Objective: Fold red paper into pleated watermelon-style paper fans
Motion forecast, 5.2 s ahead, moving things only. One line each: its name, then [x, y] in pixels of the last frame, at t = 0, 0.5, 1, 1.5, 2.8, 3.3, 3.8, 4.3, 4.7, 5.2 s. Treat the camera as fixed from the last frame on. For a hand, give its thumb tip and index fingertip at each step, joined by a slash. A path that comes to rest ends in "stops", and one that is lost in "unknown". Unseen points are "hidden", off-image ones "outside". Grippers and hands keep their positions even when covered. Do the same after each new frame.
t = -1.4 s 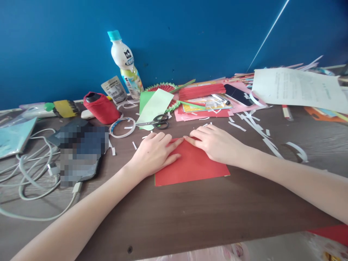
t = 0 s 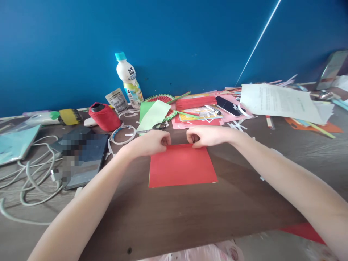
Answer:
red paper sheet with green edges: [182, 165] [178, 112] [179, 133] [179, 137] stops
left hand: [161, 147]/[167, 147] [156, 127]/[162, 124] [169, 147]/[169, 146] [171, 147]/[170, 150] [172, 152]/[168, 151] [167, 152]/[167, 151] [167, 153]/[164, 152] [161, 154]/[155, 152] stops
right hand: [196, 145]/[194, 144] [196, 116]/[190, 120] [195, 147]/[193, 145] [190, 146]/[192, 146] [190, 148]/[191, 145] [190, 148]/[192, 145] [190, 148]/[192, 145] stops

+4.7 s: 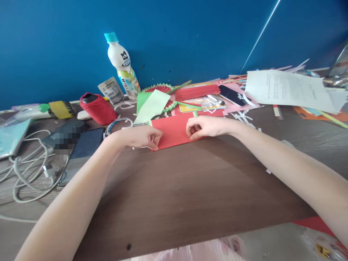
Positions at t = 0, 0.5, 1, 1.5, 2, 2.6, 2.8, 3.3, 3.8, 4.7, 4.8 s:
left hand: [157, 149]/[152, 147] [156, 149]/[150, 147] [157, 149]/[150, 147] [157, 149]/[151, 147] [157, 149]/[151, 147] [155, 149]/[148, 147] [155, 149]/[149, 148] [166, 148]/[165, 145] [168, 147]/[167, 144] [169, 134]/[166, 139] [170, 134]/[166, 139]
right hand: [191, 140]/[192, 138] [193, 139]/[194, 136] [197, 138]/[198, 137] [195, 138]/[201, 132] [201, 137]/[205, 134] [205, 138]/[211, 131] [205, 138]/[211, 132] [207, 138]/[202, 138] [200, 140]/[198, 138] [191, 132]/[194, 134] [188, 132]/[191, 133]

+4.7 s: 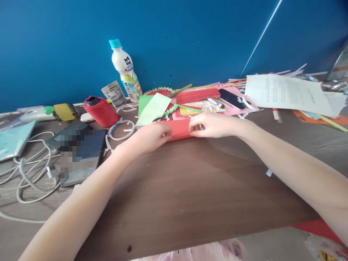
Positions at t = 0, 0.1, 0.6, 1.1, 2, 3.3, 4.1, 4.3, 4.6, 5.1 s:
red paper sheet with green edges: [180, 130] [179, 131] [187, 152] [185, 155] [184, 156] [183, 155] [185, 150] stops
left hand: [170, 137]/[167, 142] [171, 137]/[167, 142] [170, 133]/[169, 137] [161, 140]/[163, 141] [173, 138]/[174, 140] [174, 139]/[175, 142] [156, 137]/[161, 139] [155, 136]/[160, 140] [155, 137]/[160, 142] [156, 135]/[166, 139]
right hand: [192, 134]/[194, 137] [189, 134]/[192, 136] [191, 130]/[190, 132] [195, 135]/[193, 137] [189, 137]/[188, 138] [201, 135]/[197, 137] [207, 132]/[200, 134] [208, 131]/[201, 134] [209, 130]/[199, 136] [202, 137]/[189, 136]

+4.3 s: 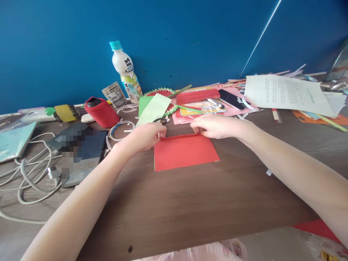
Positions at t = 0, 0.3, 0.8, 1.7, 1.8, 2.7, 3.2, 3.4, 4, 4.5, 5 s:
red paper sheet with green edges: [185, 151] [185, 152] [183, 152] [183, 151] [183, 151] [184, 150] [184, 151] [184, 151] [185, 152] [181, 151] [179, 147]
left hand: [155, 137]/[160, 140] [155, 138]/[160, 143] [157, 136]/[166, 139] [154, 140]/[164, 140] [154, 140]/[164, 140] [160, 137]/[165, 141] [163, 138]/[165, 141] [162, 136]/[164, 140] [162, 141]/[166, 140] [175, 139]/[169, 142] [178, 133]/[176, 134]
right hand: [208, 131]/[201, 135] [209, 131]/[199, 137] [202, 137]/[189, 137] [206, 138]/[195, 140] [208, 138]/[198, 139] [203, 136]/[199, 138] [201, 135]/[204, 134] [202, 135]/[204, 134] [199, 135]/[199, 134] [196, 130]/[193, 129] [188, 130]/[180, 130]

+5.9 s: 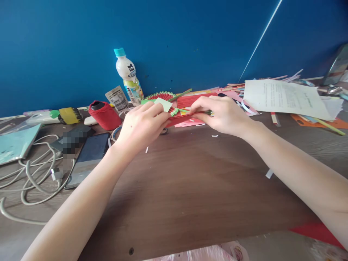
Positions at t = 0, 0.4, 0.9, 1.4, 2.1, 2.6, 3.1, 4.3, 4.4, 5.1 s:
red paper sheet with green edges: [180, 120] [180, 133] [179, 137] [177, 137] stops
left hand: [170, 119]/[165, 122] [171, 141]/[164, 141] [168, 143]/[167, 146] [163, 145]/[160, 147] [163, 149]/[159, 148] [163, 150]/[161, 148] [163, 149]/[175, 147] [156, 151]/[151, 147] [155, 151]/[150, 147] [152, 152]/[149, 148]
right hand: [193, 117]/[187, 116] [194, 137]/[197, 136] [195, 142]/[197, 143] [194, 142]/[195, 141] [195, 143]/[196, 141] [194, 144]/[196, 142] [193, 143]/[182, 146] stops

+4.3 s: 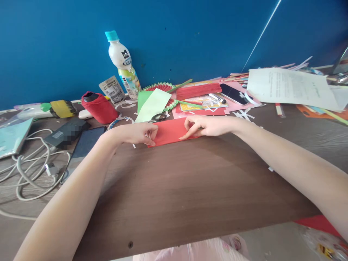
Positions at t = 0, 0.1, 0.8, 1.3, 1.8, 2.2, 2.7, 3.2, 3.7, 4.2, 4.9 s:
red paper sheet with green edges: [174, 131] [174, 131] [175, 132] [176, 126] [181, 129] [181, 130] [181, 128] [179, 125] [179, 142] [182, 148] [182, 146]
left hand: [154, 145]/[149, 140] [153, 145]/[147, 141] [150, 146]/[146, 142] [172, 141]/[178, 142] [173, 143]/[175, 140] [173, 142]/[173, 140] [171, 135]/[171, 138] [166, 122]/[165, 125] [165, 128]/[164, 130] [163, 135]/[166, 136] [166, 135]/[169, 137]
right hand: [194, 136]/[182, 140] [193, 136]/[182, 140] [194, 136]/[183, 141] [193, 137]/[183, 136] [193, 135]/[203, 126] [198, 136]/[205, 127] [196, 128]/[196, 129] [196, 117]/[195, 118] [195, 125]/[193, 126] [191, 132]/[190, 133] [190, 132]/[186, 135]

